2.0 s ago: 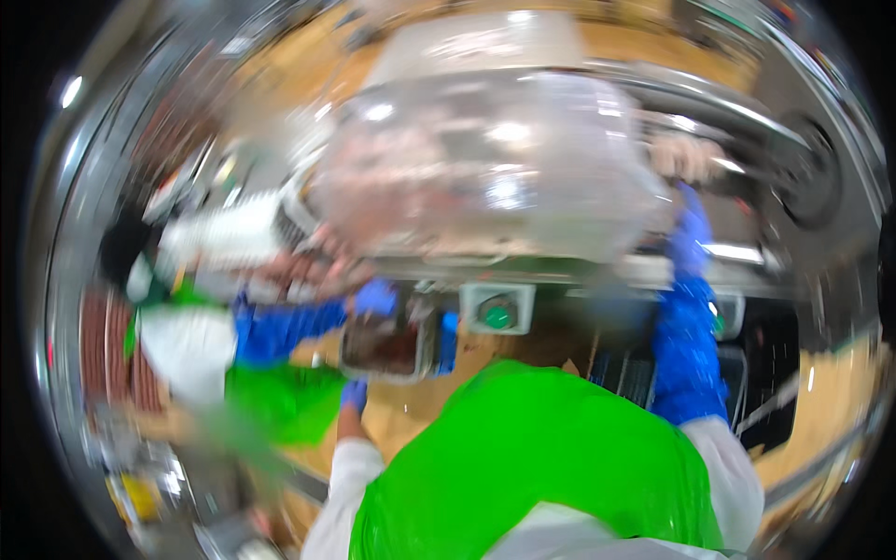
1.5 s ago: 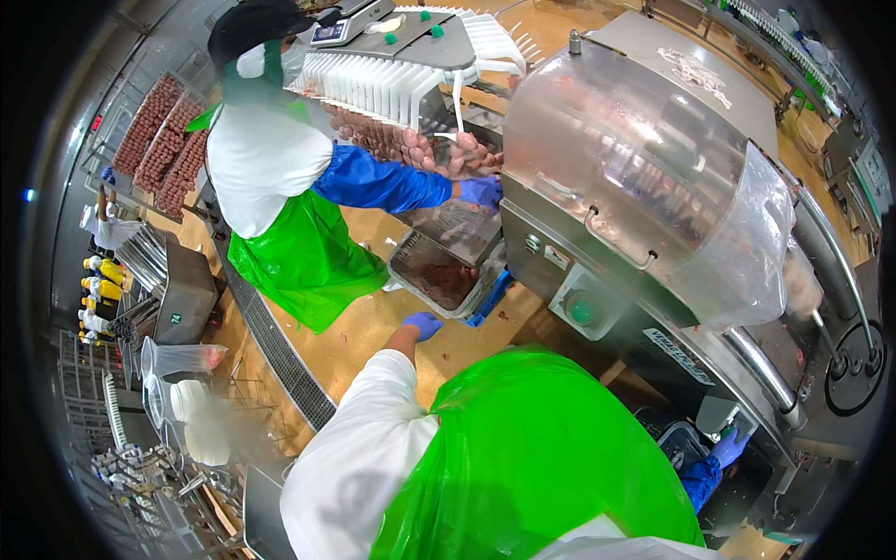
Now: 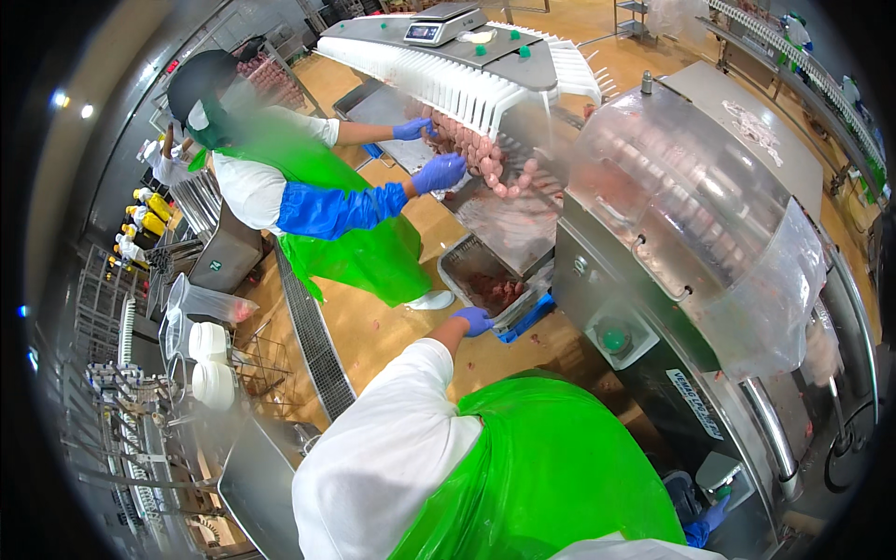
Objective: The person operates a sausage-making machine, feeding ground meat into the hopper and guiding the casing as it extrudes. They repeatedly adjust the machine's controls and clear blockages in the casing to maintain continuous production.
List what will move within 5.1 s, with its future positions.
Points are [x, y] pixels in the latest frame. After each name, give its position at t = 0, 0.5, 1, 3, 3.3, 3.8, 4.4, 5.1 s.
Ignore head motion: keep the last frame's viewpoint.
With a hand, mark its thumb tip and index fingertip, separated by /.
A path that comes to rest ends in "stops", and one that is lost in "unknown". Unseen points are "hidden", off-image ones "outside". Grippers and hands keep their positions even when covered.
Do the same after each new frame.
left hand: [492, 324]/[487, 320] [456, 325]/[451, 318] [494, 311]/[489, 306] [478, 329]/[473, 323] [481, 328]/[477, 322] [488, 331]/[483, 326] [485, 334]/[478, 329] [480, 335]/[474, 330]
right hand: [713, 503]/[731, 493] [708, 491]/[709, 499] [705, 496]/[707, 503] [706, 499]/[706, 506] [709, 498]/[709, 503] [709, 501]/[710, 508] [694, 502]/[716, 493] [693, 511]/[717, 494]

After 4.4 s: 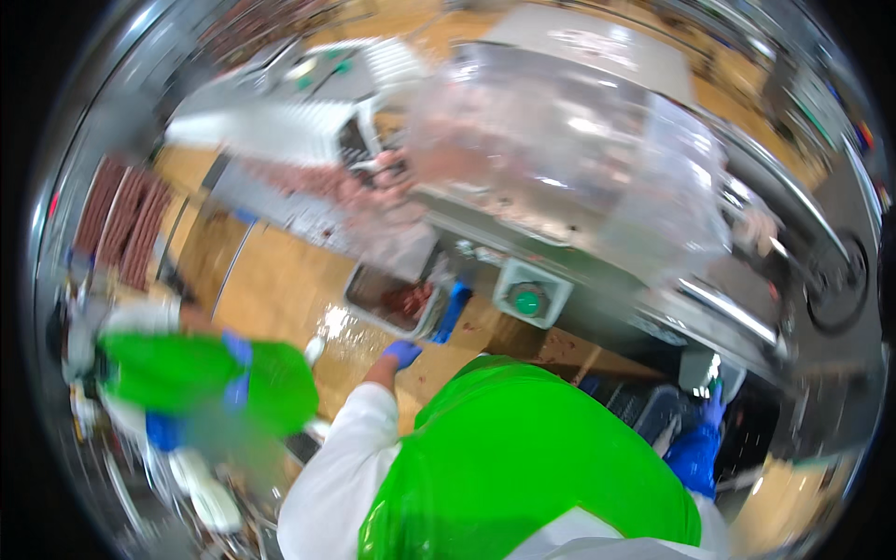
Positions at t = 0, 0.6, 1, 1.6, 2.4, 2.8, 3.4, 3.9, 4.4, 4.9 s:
thin steel casing rod: [745, 479] [745, 479] [745, 479] [745, 479] [745, 479] [745, 479] [739, 493] [738, 486] [804, 400] [551, 119]
bunched white sausage casing: [760, 473] [760, 473] [760, 473] [760, 473] [760, 473] [760, 473] [760, 486] [760, 483] [832, 355] [632, 155]
left hand: [422, 350]/[415, 349] [418, 353]/[412, 352] [410, 320]/[407, 317] [510, 323]/[499, 315] [518, 311]/[512, 308] [494, 313]/[486, 309] [440, 319]/[437, 305] [472, 348]/[481, 345] [704, 365]/[709, 339] [508, 134]/[523, 110]
right hand: [706, 396]/[722, 377] [710, 404]/[724, 378] [706, 399]/[722, 385] [716, 400]/[721, 400] [702, 415]/[712, 399] [726, 384]/[744, 385] [696, 480]/[704, 491] [707, 473]/[702, 474] [640, 385]/[655, 364] [729, 195]/[728, 171]

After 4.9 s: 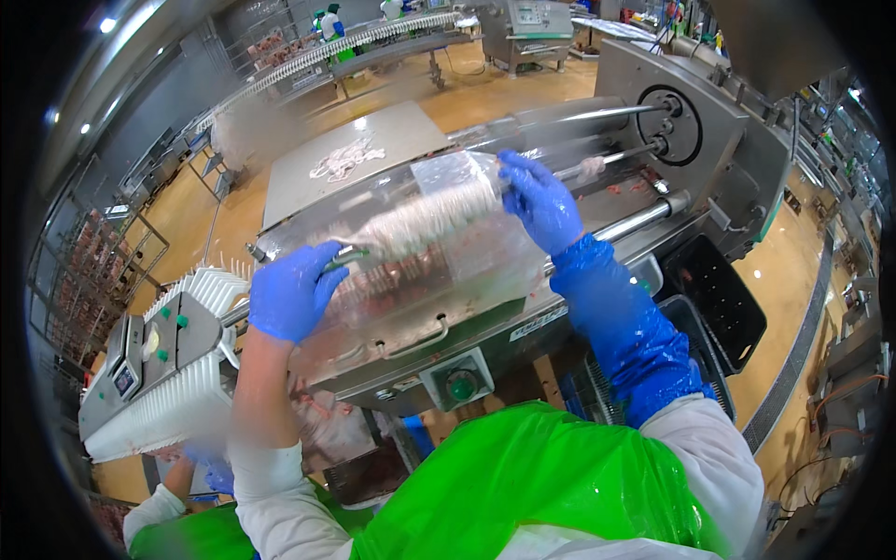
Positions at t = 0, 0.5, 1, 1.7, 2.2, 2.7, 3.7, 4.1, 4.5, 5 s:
thin steel casing rod: [367, 249] [404, 175] [406, 170] [412, 162] [410, 165] [415, 165] [404, 165] [400, 169] stops
bunched white sausage casing: [431, 220] [445, 159] [445, 156] [442, 155] [434, 154] [576, 105] [580, 105] [570, 104] [561, 104] [554, 105]
left hand: [344, 271]/[341, 246] [379, 198]/[372, 181] [373, 200]/[367, 183] [376, 195]/[376, 176] [372, 198]/[373, 180] [375, 197]/[375, 179] [380, 196]/[377, 179] [377, 199]/[369, 177] [381, 196]/[371, 172] [384, 195]/[375, 170]
right hand: [519, 169]/[506, 154] [504, 143]/[494, 140] [502, 141]/[493, 139] [582, 128]/[577, 117] [504, 147]/[496, 140] [436, 177]/[426, 164] [580, 131]/[572, 115] [463, 171]/[458, 158] [443, 175]/[432, 153] [485, 156]/[469, 125]

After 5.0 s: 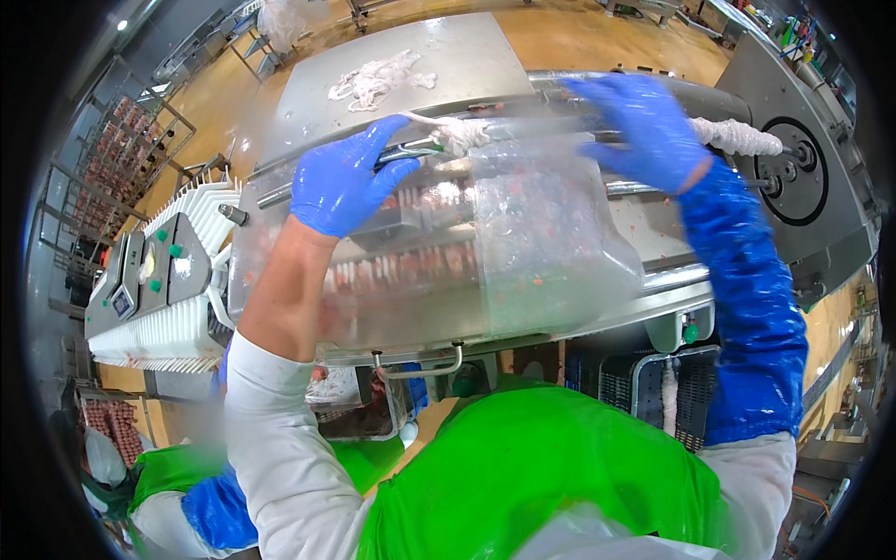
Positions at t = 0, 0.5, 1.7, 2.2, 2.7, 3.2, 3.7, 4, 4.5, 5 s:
thin steel casing rod: [423, 147] [422, 147] [449, 138] [404, 150] [261, 121] [235, 164] [166, 140] [169, 124] [153, 107] [555, 285]
bunched white sausage casing: [731, 137] [736, 138] [760, 142] [761, 147] [764, 148] [772, 157] [771, 165] [738, 137] [726, 130] [779, 182]
left hand: [409, 163]/[401, 121] [411, 165]/[404, 120] [406, 163]/[401, 127] [316, 193]/[314, 162] [186, 187]/[179, 175] [179, 212]/[172, 167] [101, 208]/[96, 186] [107, 175]/[105, 158] [92, 181]/[84, 166] [467, 285]/[506, 235]
right hand: [579, 141]/[568, 86] [606, 134]/[600, 101] [645, 134]/[658, 117] [650, 134]/[665, 122] [649, 132]/[665, 123] [450, 130]/[456, 89] [674, 186]/[664, 200] [715, 231]/[703, 235] [684, 221]/[693, 226] [630, 332]/[656, 299]

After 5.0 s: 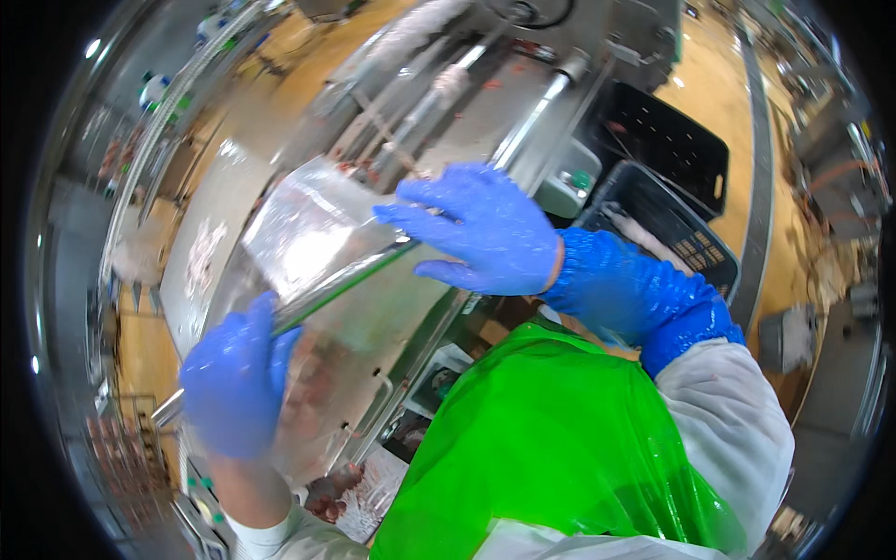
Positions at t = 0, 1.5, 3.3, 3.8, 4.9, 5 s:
bunched white sausage casing: [417, 28] [422, 6] [416, 25] [382, 45] [428, 28] [428, 28]
left hand: [284, 338]/[268, 293] [207, 173]/[229, 160] unknown
right hand: [445, 252]/[421, 214] [297, 128]/[273, 118] [464, 145]/[459, 142] [302, 17]/[288, 30] [612, 107]/[601, 108] [609, 104]/[598, 104]

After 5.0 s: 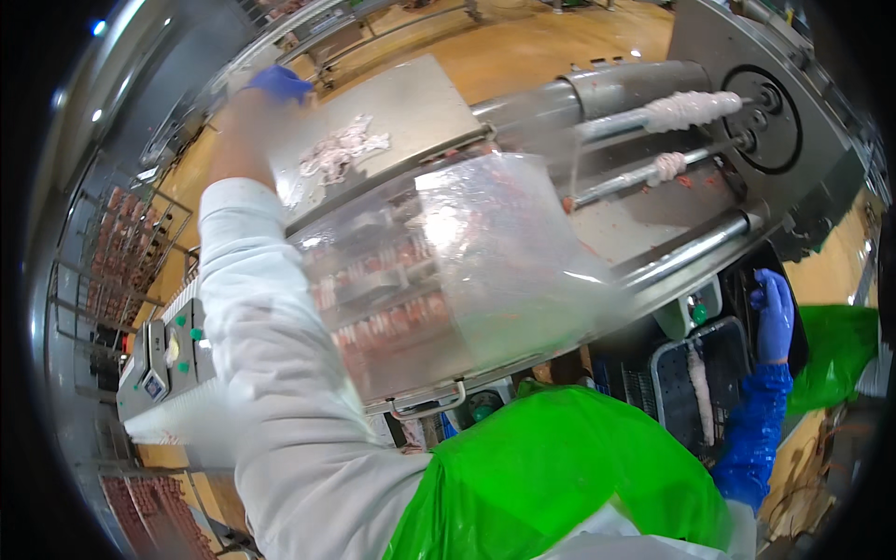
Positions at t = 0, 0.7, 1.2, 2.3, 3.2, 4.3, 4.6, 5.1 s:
bunched white sausage casing: [690, 111] [690, 111] [661, 102] [673, 100] [647, 105] [630, 105] stops
left hand: [305, 85]/[293, 94] [384, 80]/[373, 57] [559, 137]/[546, 131] [343, 246]/[342, 239] [483, 141]/[462, 157] [444, 415]/[454, 429] [449, 393]/[467, 406] [455, 400]/[475, 402]
right hand: [770, 280]/[761, 271] [758, 128]/[752, 114] [674, 89]/[670, 78] [702, 92]/[721, 69] [680, 80]/[670, 72] [779, 329]/[779, 326] [720, 289]/[728, 275] [687, 309]/[713, 270]

